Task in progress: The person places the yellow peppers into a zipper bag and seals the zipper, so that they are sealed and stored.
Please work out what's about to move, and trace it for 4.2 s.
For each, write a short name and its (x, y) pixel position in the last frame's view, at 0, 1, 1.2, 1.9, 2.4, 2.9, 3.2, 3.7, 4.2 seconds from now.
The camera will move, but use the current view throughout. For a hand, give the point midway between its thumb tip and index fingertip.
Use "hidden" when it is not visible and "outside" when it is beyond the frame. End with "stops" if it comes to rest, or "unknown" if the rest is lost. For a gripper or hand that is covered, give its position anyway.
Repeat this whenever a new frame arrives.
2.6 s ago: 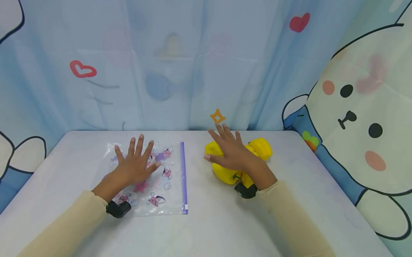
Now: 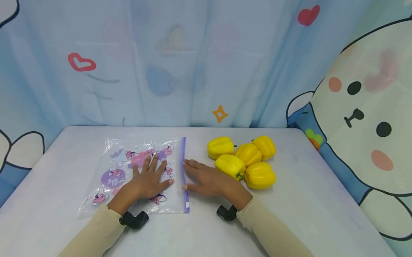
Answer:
left hand: (181, 169) (191, 173) (191, 174) (188, 171) (186, 171) (184, 169) (188, 173) (188, 174) (184, 171)

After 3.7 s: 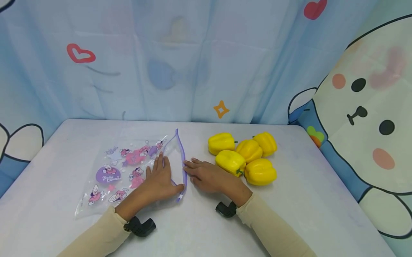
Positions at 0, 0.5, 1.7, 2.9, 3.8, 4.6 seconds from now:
clear printed zipper bag: (135, 171) (136, 165) (139, 155) (150, 147) (150, 147) (159, 151)
yellow bell pepper: (230, 162) (230, 162) (230, 162) (230, 162) (228, 163) (222, 164)
left hand: (187, 169) (184, 166) (179, 160) (173, 156) (174, 156) (178, 162)

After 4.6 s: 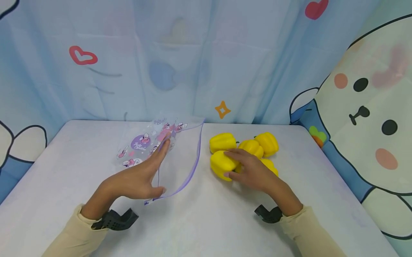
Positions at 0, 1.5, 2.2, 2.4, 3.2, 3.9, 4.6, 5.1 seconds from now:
clear printed zipper bag: (161, 152) (164, 159) stops
yellow bell pepper: (224, 165) (197, 167) (194, 172) (193, 175) (192, 173) (190, 167) (186, 166) (182, 169)
left hand: (180, 163) (185, 171) (185, 169) (187, 173) (188, 174) (188, 172) (185, 168) (183, 166)
right hand: (236, 162) (215, 167) (210, 171) (207, 172) (204, 168) (205, 164) (205, 165) (203, 168)

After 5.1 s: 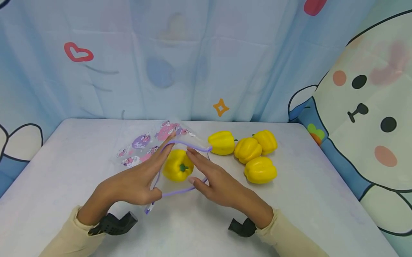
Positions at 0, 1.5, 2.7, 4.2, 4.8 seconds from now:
yellow bell pepper: (178, 166) (170, 166) (169, 170) stops
yellow bell pepper: (221, 143) (221, 143) (220, 144) (209, 151) (211, 148)
left hand: (180, 164) (170, 159) (172, 160) (171, 157) (171, 157)
right hand: (201, 165) (232, 140) (235, 142) (223, 147) (224, 145)

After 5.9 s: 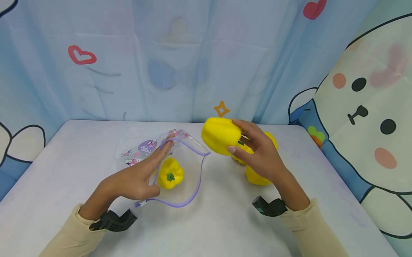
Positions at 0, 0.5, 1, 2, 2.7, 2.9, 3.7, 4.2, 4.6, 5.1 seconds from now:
yellow bell pepper: (170, 173) (170, 173) (168, 174) hidden hidden hidden (169, 157) (162, 158) stops
yellow bell pepper: (221, 136) (212, 148) (196, 166) (183, 175) (182, 173) (181, 172) (177, 168) (173, 173) stops
left hand: (177, 162) (178, 163) (178, 162) (182, 167) (184, 170) (183, 168) (175, 163) (179, 164) unknown
right hand: (241, 135) (234, 147) (220, 164) (205, 176) (205, 167) (206, 167) (211, 164) (214, 160) (219, 154) (222, 151)

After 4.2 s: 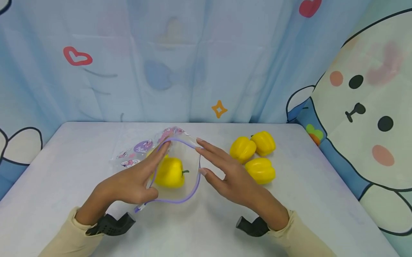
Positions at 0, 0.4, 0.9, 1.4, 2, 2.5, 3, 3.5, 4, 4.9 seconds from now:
yellow bell pepper: (260, 171) (260, 171) (260, 171) (260, 171) (260, 171) (260, 171) (256, 171) (253, 172) (248, 173) (226, 171)
right hand: (211, 159) (215, 153) (218, 151) (236, 155) (262, 157) (279, 159) (274, 161) (272, 163) (266, 164) (250, 163)

